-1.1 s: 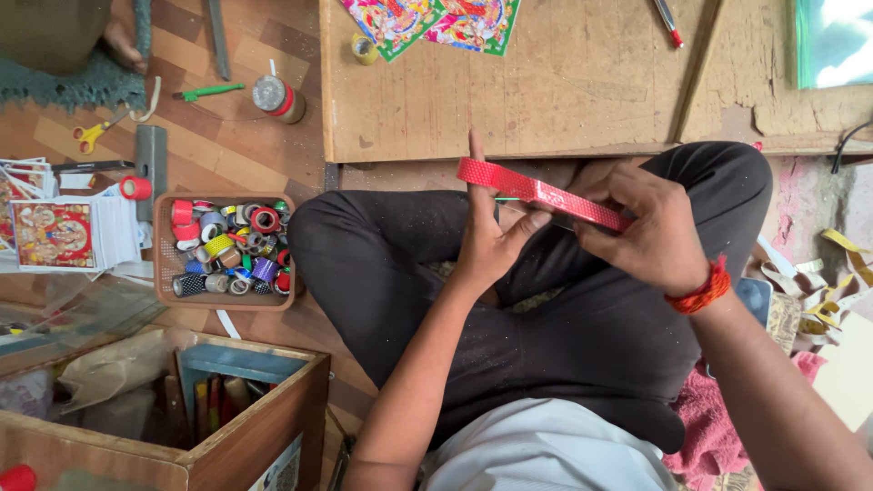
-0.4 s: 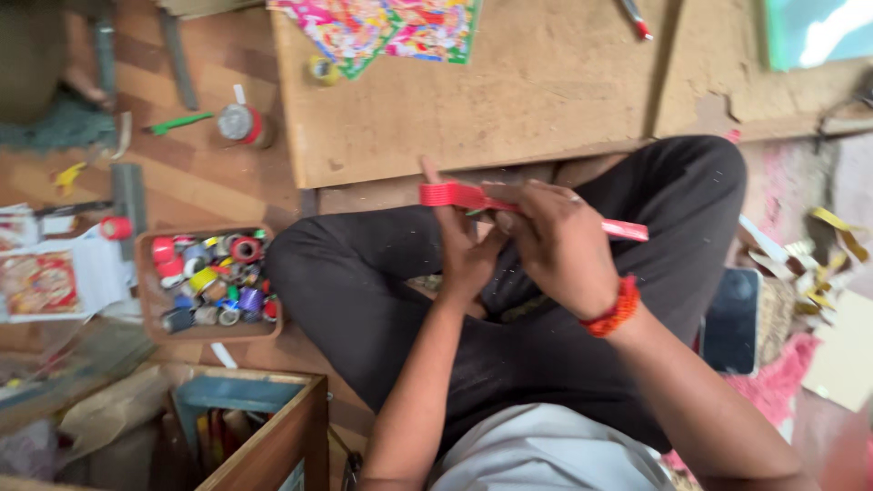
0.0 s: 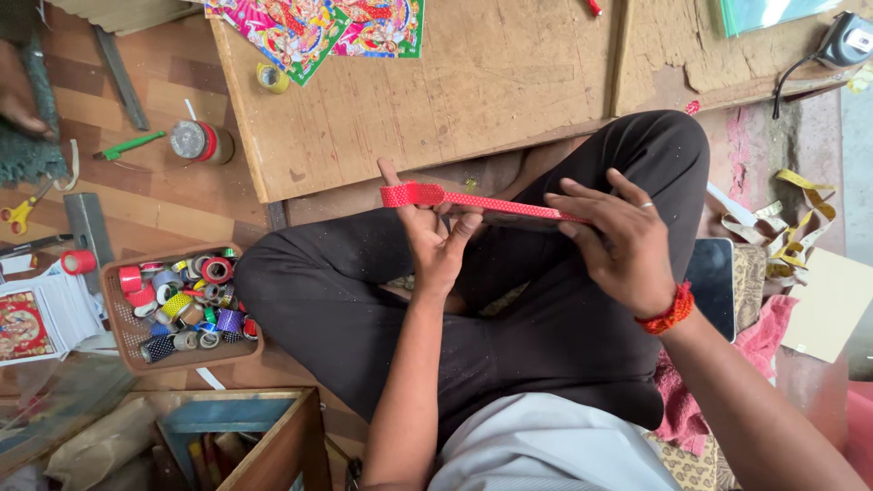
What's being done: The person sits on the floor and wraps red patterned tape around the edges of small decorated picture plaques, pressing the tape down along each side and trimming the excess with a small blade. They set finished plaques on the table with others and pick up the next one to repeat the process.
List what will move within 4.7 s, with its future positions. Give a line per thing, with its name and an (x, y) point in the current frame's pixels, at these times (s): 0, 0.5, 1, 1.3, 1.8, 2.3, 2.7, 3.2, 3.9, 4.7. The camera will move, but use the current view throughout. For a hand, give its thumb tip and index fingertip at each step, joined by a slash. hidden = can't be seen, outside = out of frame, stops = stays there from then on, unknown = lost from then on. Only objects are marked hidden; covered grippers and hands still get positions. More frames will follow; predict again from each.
red patterned tape roll: (398, 195) (362, 201) (391, 210) (392, 211) (358, 200) (335, 164) (338, 182) (340, 196) (367, 225) (362, 223)
red-edged deity picture plaque: (516, 214) (483, 225) (508, 250) (515, 254) (523, 242) (517, 233) (520, 232) (520, 244) (465, 294) (453, 309)
left hand: (475, 215)/(381, 167) (436, 222)/(352, 171) (450, 243)/(394, 173) (449, 245)/(396, 173) (467, 239)/(353, 151) (369, 173)/(329, 118) (429, 184)/(331, 129) (433, 195)/(340, 142) (431, 230)/(353, 183) (425, 228)/(351, 186)
right hand: (566, 223)/(555, 201) (560, 237)/(551, 219) (579, 268)/(595, 269) (592, 275)/(641, 280) (563, 285)/(568, 202) (522, 240)/(534, 200) (535, 242)/(557, 209) (534, 254)/(557, 227) (544, 241)/(529, 249) (433, 244)/(414, 197)

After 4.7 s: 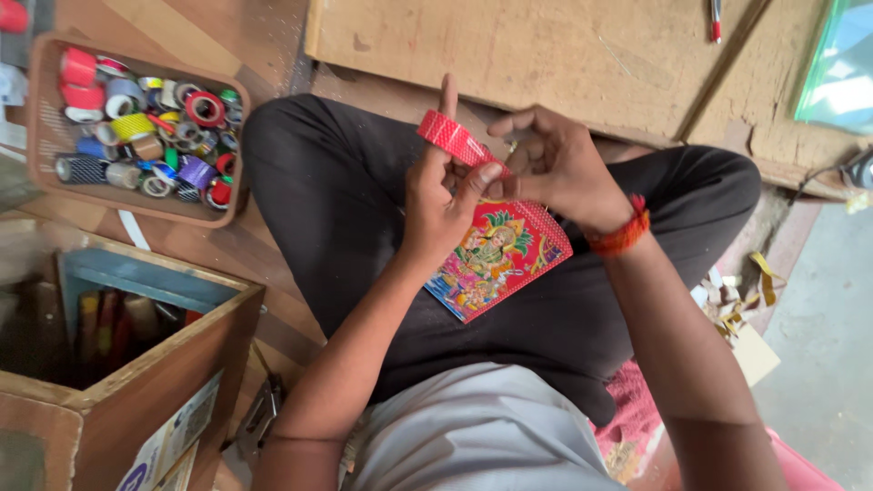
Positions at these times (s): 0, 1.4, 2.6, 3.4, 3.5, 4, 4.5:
red patterned tape roll: (442, 131) (459, 96) (466, 82) (441, 94) stops
red-edged deity picture plaque: (496, 256) (549, 170) (532, 182) stops
small thin blade: (633, 61) (633, 61) (633, 61) (631, 158) (642, 151) (572, 162) (559, 159)
left hand: (505, 165)/(450, 85) (541, 123)/(456, 48) (545, 154)/(476, 47) (509, 140)/(446, 46) (507, 138)/(443, 48) (512, 134)/(442, 51) (516, 137)/(445, 52)
right hand: (494, 186)/(491, 131) (561, 188)/(552, 142) (628, 89)/(636, 38) (665, 171)/(648, 141) (675, 186)/(662, 145) (592, 157)/(603, 161) (584, 148)/(595, 161)

